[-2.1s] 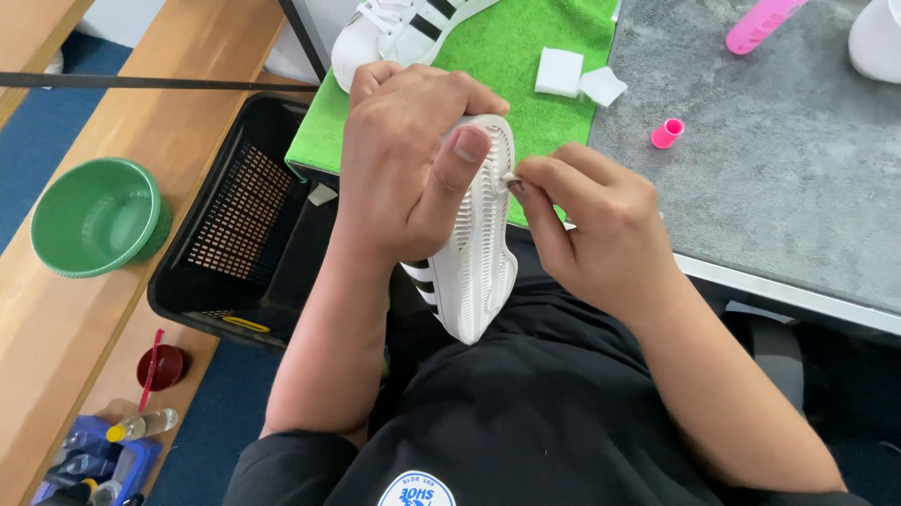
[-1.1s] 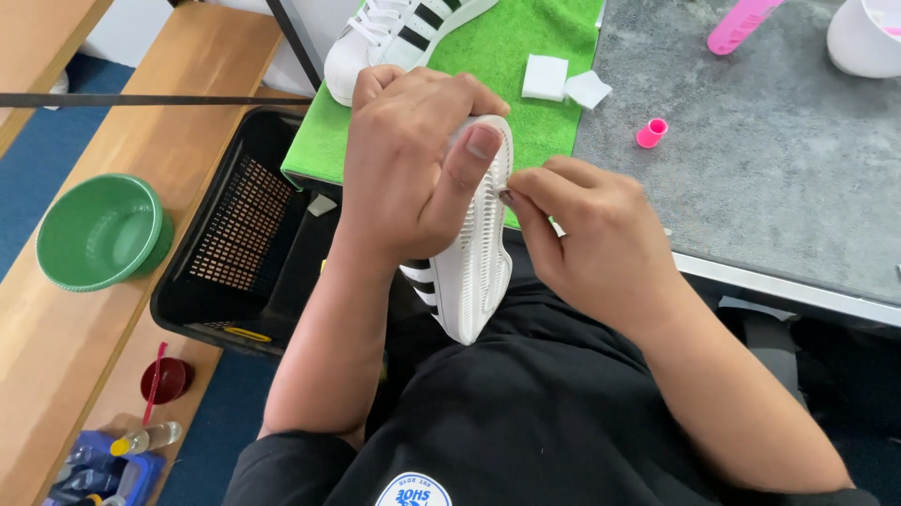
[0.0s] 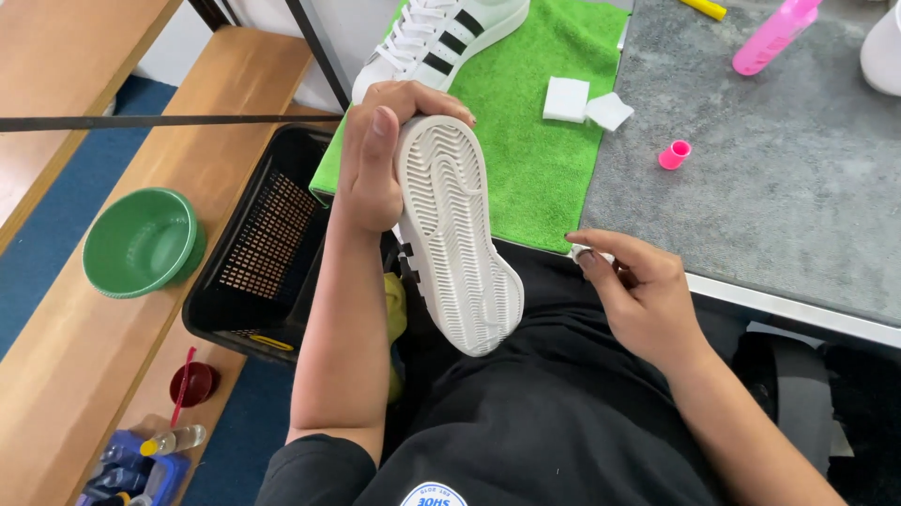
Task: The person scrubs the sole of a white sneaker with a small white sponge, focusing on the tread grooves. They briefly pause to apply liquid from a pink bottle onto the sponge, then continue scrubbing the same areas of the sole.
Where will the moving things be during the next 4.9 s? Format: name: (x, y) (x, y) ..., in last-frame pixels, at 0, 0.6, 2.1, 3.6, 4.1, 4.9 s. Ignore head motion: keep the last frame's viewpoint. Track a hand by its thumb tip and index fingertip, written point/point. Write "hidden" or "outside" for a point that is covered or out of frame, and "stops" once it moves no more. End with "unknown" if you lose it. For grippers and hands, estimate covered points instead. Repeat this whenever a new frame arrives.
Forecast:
white sneaker with black stripes: (455, 236) (452, 236) (440, 251) (459, 244) stops
small white sponge piece on a thin pick: (579, 253) (577, 258) (571, 275) (510, 253) (487, 234) (497, 238)
left hand: (383, 111)/(464, 128) (379, 115)/(459, 130) (356, 164)/(448, 163) (400, 135)/(469, 143) (427, 143)/(477, 140) (403, 137)/(461, 143)
right hand: (585, 256)/(571, 243) (572, 261)/(561, 250) (566, 275)/(556, 270) (520, 254)/(517, 253) (492, 236)/(506, 248) (511, 244)/(510, 243)

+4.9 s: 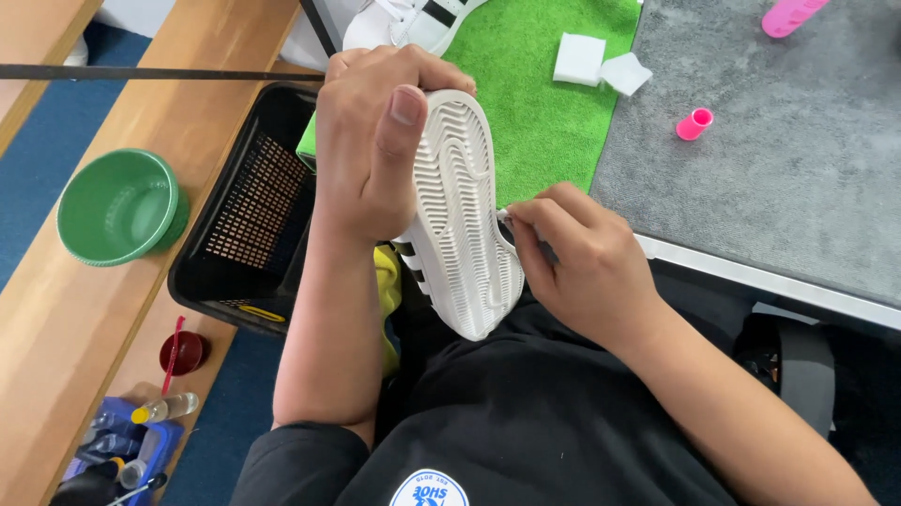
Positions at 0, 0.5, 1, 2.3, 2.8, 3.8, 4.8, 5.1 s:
white sneaker with black stripes: (459, 218) (461, 217) (463, 220) (469, 201) (443, 179) stops
small white sponge piece on a thin pick: (503, 214) (487, 211) (478, 214) (658, 249) (586, 246) (572, 236) (583, 219) (591, 223)
left hand: (404, 91)/(469, 103) (431, 88)/(473, 97) (450, 98)/(479, 101) (452, 64)/(455, 41) (571, 253)/(570, 239) (567, 225)/(584, 201) (567, 209)/(566, 199) (571, 218)/(572, 209)
right hand: (518, 220)/(517, 219) (496, 211)/(492, 213) (487, 219)/(493, 226) (654, 247)/(652, 236) (576, 245)/(577, 237) (577, 239)/(565, 245) (627, 252)/(608, 217) (605, 237)/(601, 197)

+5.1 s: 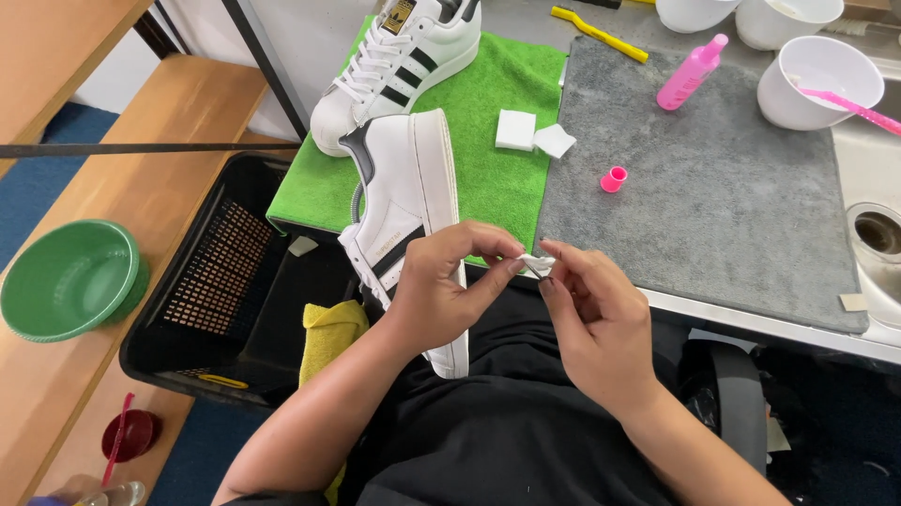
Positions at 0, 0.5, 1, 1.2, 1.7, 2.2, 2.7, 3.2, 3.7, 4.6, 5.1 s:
small white sponge piece on a thin pick: (536, 264) (538, 265) (527, 259) (520, 251) (497, 227) (510, 225) (523, 222) (539, 229) (540, 229) (547, 220) (531, 214)
pink squeeze bottle: (690, 74) (690, 74) (690, 74) (690, 74) (688, 77) (706, 94) (626, 195) (598, 212) (586, 211) (599, 198) (664, 112)
left hand: (519, 260)/(518, 253) (531, 271)/(530, 270) (528, 267)/(532, 255) (521, 253)/(524, 244) (501, 235)/(508, 233) (491, 216)/(527, 234) (524, 230)/(547, 210) (543, 237)/(554, 219) (542, 237)/(550, 222) (549, 230)/(555, 219) (534, 223)/(545, 210)
right hand: (550, 276)/(542, 242) (552, 269)/(544, 260) (540, 267)/(536, 264) (539, 244)/(552, 227) (661, 75)/(716, 59) (670, 108)/(687, 85) (601, 216)/(608, 179) (586, 227)/(581, 193) (588, 222)/(579, 191) (600, 215)/(595, 180) (643, 119)/(661, 101)

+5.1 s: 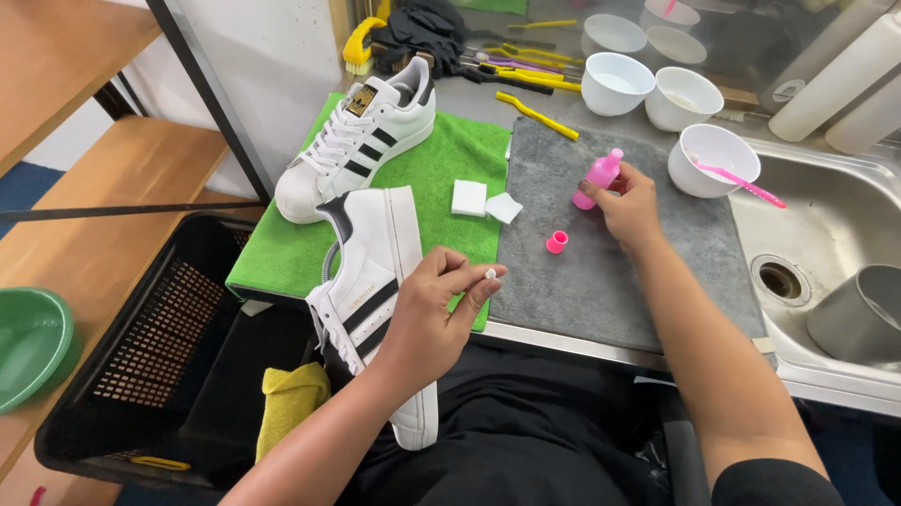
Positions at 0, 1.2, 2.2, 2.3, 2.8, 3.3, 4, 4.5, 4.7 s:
white sneaker with black stripes: (376, 302) (376, 302) (384, 320) (383, 322) (380, 338) (400, 346) (401, 342) (408, 341) (411, 342)
small white sponge piece on a thin pick: (490, 274) (482, 275) hidden hidden (490, 338) (460, 304) (444, 308) (443, 294) (436, 298)
left hand: (493, 282)/(502, 270) (484, 281)/(493, 266) (441, 197)/(397, 194) (408, 205)/(391, 199) (357, 249)/(371, 225) (377, 291)/(395, 240) (381, 282)/(399, 235) (392, 285)/(405, 235) (401, 289)/(408, 236)
right hand: (581, 184)/(595, 169) (492, 281)/(478, 236) (514, 303)/(497, 312) (511, 308)/(493, 316) (491, 345)/(477, 320) (461, 303)/(460, 308) (451, 306)/(446, 311) (455, 292)/(452, 303) (454, 294)/(450, 307)

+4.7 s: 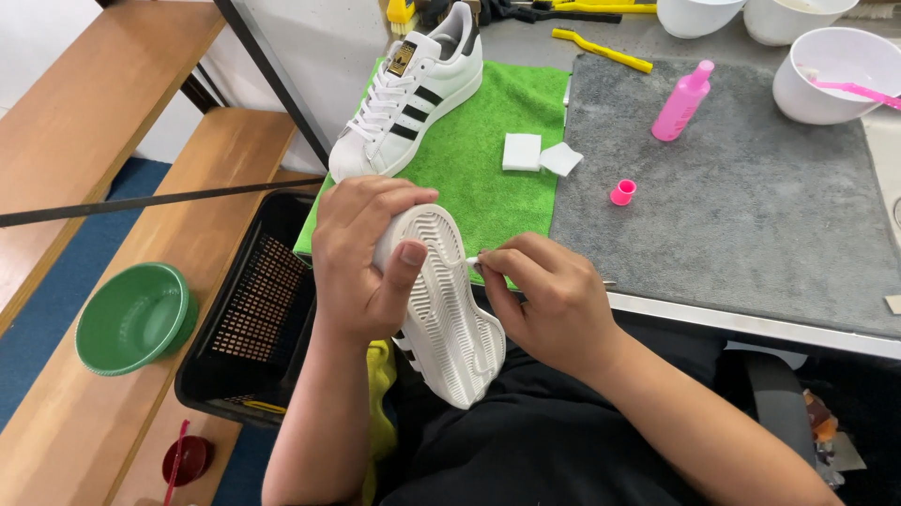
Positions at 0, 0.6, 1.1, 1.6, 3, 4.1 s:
white sneaker with black stripes: (445, 306) (455, 316) (460, 323) (466, 323) (437, 296) (438, 305)
small white sponge piece on a thin pick: (473, 261) (475, 261) (485, 276) hidden (467, 251) (460, 247)
left hand: (419, 252)/(434, 198) (458, 250)/(452, 208) (464, 258)/(466, 221) (473, 259)/(472, 219) (395, 207)/(433, 192) (418, 225)/(431, 194)
right hand: (492, 257)/(487, 270) (498, 260)/(502, 282) (494, 274)/(500, 285) (506, 273)/(519, 288) (479, 258)/(476, 258) (475, 250)/(485, 262)

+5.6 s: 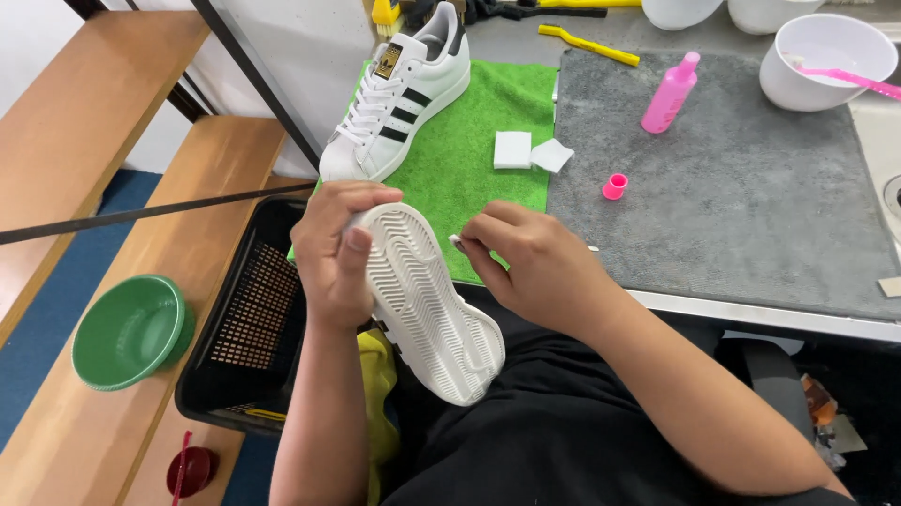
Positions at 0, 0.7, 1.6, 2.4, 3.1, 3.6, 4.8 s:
white sneaker with black stripes: (428, 304) (413, 300) (438, 286) (440, 296) (442, 286) (444, 289) (445, 295)
small white sponge piece on a thin pick: (455, 239) (430, 252) (455, 222) (454, 229) (451, 250) (456, 231) (463, 256)
left hand: (355, 237)/(397, 202) (312, 225)/(367, 202) (400, 179)/(426, 181) (401, 198)/(422, 195) (393, 210)/(421, 192) (408, 211)/(426, 191) (413, 212)/(436, 196)
right hand: (469, 242)/(472, 250) (447, 251)/(450, 260) (469, 218)/(485, 231) (466, 225)/(485, 239) (462, 247)/(462, 261) (475, 228)/(486, 246) (485, 256)/(493, 269)

